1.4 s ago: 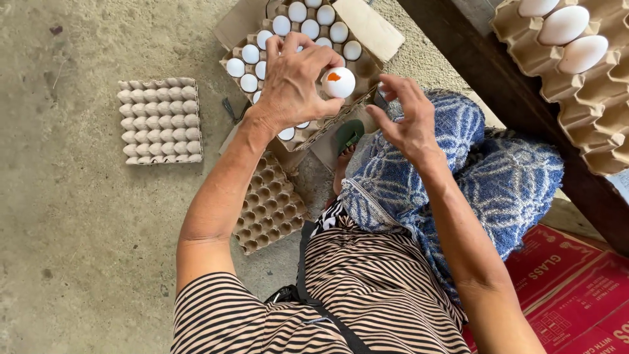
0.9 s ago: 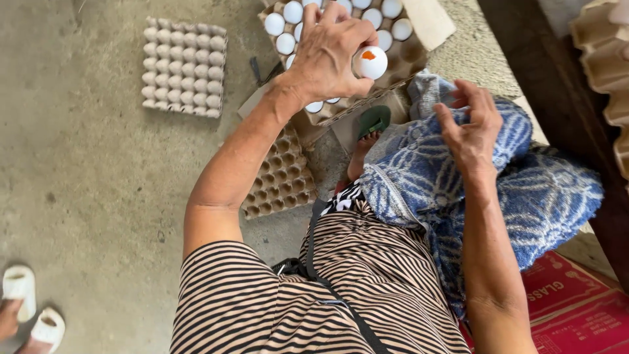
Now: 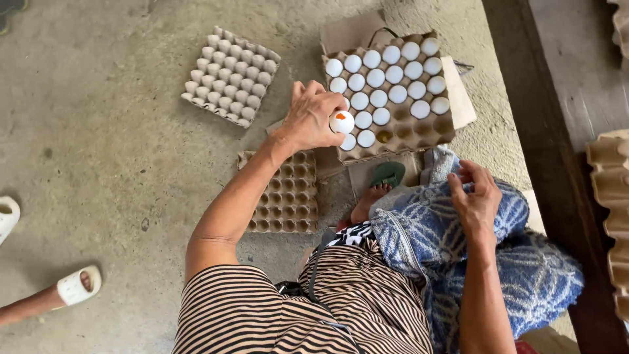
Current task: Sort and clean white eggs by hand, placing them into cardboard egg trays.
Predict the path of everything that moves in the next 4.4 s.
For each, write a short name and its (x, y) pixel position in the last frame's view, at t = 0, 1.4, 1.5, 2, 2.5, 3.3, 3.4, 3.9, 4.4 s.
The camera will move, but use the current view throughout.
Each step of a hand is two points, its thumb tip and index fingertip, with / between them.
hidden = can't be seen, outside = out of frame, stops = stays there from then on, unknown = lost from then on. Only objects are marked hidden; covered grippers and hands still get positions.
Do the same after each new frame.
cracked white egg with exposed yolk: (342, 122) (267, 117) (257, 115) (227, 106) (247, 97) (302, 125) (303, 133) (306, 156) (305, 161)
left hand: (339, 135)/(339, 111) (276, 130)/(271, 106) (266, 130)/(260, 106) (236, 122)/(227, 96) (253, 115)/(247, 90) (298, 133)/(298, 119) (301, 142)/(300, 126) (306, 164)/(302, 149) (305, 171)/(301, 157)
right hand: (451, 176)/(460, 163) (335, 80)/outside (332, 65)/outside (301, 55)/(332, 44) (362, 89)/(370, 80) (443, 175)/(443, 173) (444, 178)/(444, 176) (446, 181)/(445, 174) (427, 172)/(426, 167)

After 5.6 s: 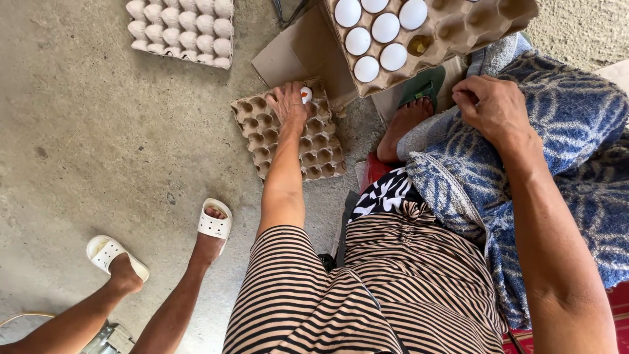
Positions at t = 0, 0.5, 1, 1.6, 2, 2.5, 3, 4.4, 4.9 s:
white egg: (393, 57) (393, 57) (393, 57) (393, 57) (393, 57) (393, 57) (381, 54) (628, 97) outside
left hand: (307, 106)/(301, 86) (305, 107)/(299, 85) (304, 109)/(298, 85) (323, 96)/(306, 76) (386, 68)/(382, 40) (382, 73)/(386, 37) (378, 70)/(383, 41) (573, 71)/(585, 61) (626, 59)/outside
right hand: (458, 97)/(456, 89) (453, 98)/(453, 94) (447, 100)/(447, 96) (442, 100)/(444, 100) (440, 101)/(451, 101) (435, 101)/(444, 101) (435, 99)/(444, 102) (591, 94)/(627, 60) outside

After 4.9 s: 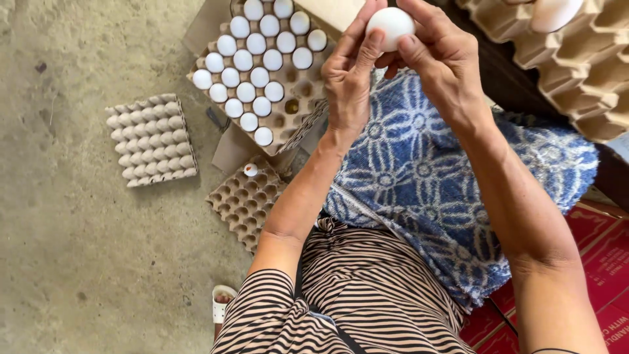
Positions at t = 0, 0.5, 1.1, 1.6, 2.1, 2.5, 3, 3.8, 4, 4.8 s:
white egg: (390, 29) (481, 4) outside (512, 1) outside (597, 10) (590, 15) outside stops
left hand: (379, 42)/(376, 12) (430, 46)/outside (431, 24)/outside (464, 61)/outside (531, 38)/outside (535, 38)/(565, 10) (526, 41)/(558, 21) (418, 49)/(443, 11) (311, 56)/(309, 29) (256, 141)/(237, 119)
right hand: (405, 38)/(399, 0) (467, 21)/outside (495, 2)/outside (495, 3)/(459, 14) outside outside outside unknown

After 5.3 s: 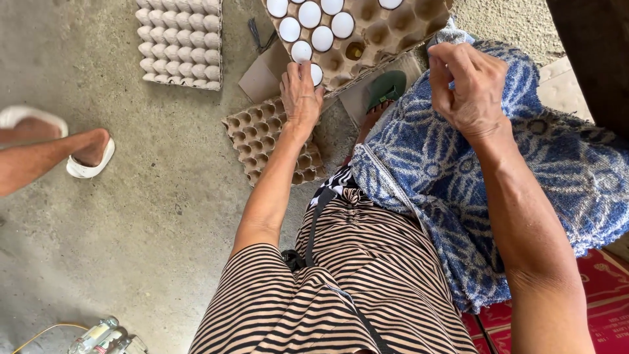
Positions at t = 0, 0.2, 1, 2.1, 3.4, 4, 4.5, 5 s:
white egg: (313, 74) (314, 75) (310, 69) (376, 80) (403, 75) (577, 26) outside outside
left hand: (322, 91)/(308, 61) (321, 88)/(309, 64) (318, 82)/(304, 57) (360, 83)/(381, 51) (388, 48)/(404, 59) (555, 26)/outside outside outside
right hand: (436, 54)/(436, 57) (435, 57)/(431, 59) (433, 59)/(430, 59) (413, 78)/(421, 73) (392, 96)/(406, 58) (586, 47)/(622, 20) outside outside

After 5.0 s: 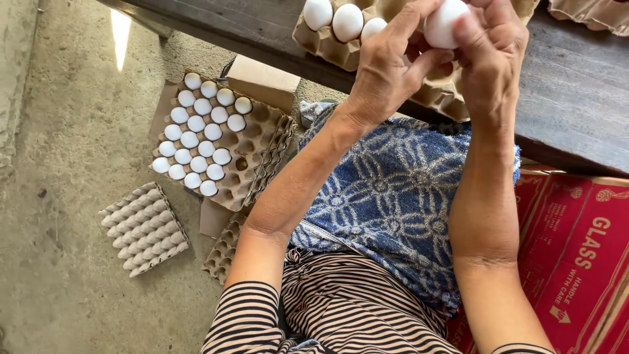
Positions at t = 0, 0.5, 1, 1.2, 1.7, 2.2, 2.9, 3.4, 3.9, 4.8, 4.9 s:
white egg: (447, 23) outside (529, 1) outside (469, 12) (430, 42) (426, 47) (472, 30) hidden hidden hidden
brown cardboard egg tray: (428, 34) (428, 34) (410, 23) stops
left hand: (448, 55)/outside (381, 11)/outside (291, 4)/outside (282, 13)/outside (383, 39)/(375, 1) (399, 56)/(418, 17) (397, 65)/(422, 26) (379, 106)/(394, 80) (286, 171)/(281, 157) (223, 188)/(201, 174) (225, 177)/(202, 164)
right hand: (442, 27)/(447, 5) (484, 9)/outside outside outside outside (419, 63)/(438, 23) (420, 72)/(436, 33) (481, 70)/(479, 68) (386, 80)/(396, 82) (262, 161)/(266, 154) (262, 162)/(266, 156)

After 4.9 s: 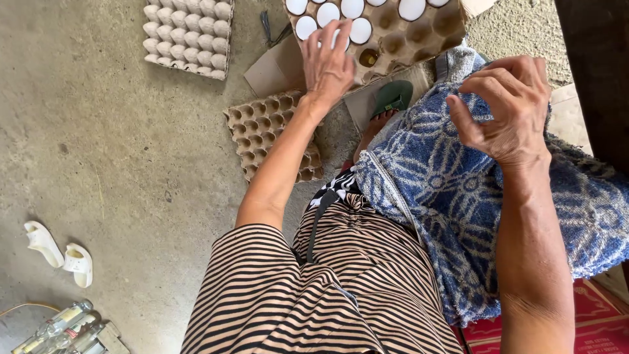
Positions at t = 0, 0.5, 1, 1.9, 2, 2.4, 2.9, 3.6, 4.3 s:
white egg: (361, 30) (361, 30) (362, 32) (385, 43) (397, 50) (441, 80) (456, 80) (465, 82) (473, 82)
left hand: (341, 56)/(342, 20) (347, 55)/(364, 17) (352, 50)/(362, 23) (381, 62)/(380, 24) (390, 69)/(393, 28) (426, 96)/(439, 60) (448, 104)/(458, 58) (447, 94)/(461, 57) (461, 106)/(473, 65)
right hand: (457, 96)/(465, 94) (457, 98)/(466, 97) (459, 96)/(467, 96) (459, 94)/(466, 95) (452, 94)/(462, 89) (433, 101)/(464, 61) (444, 101)/(473, 60) (450, 105)/(469, 71) (451, 97)/(489, 64)

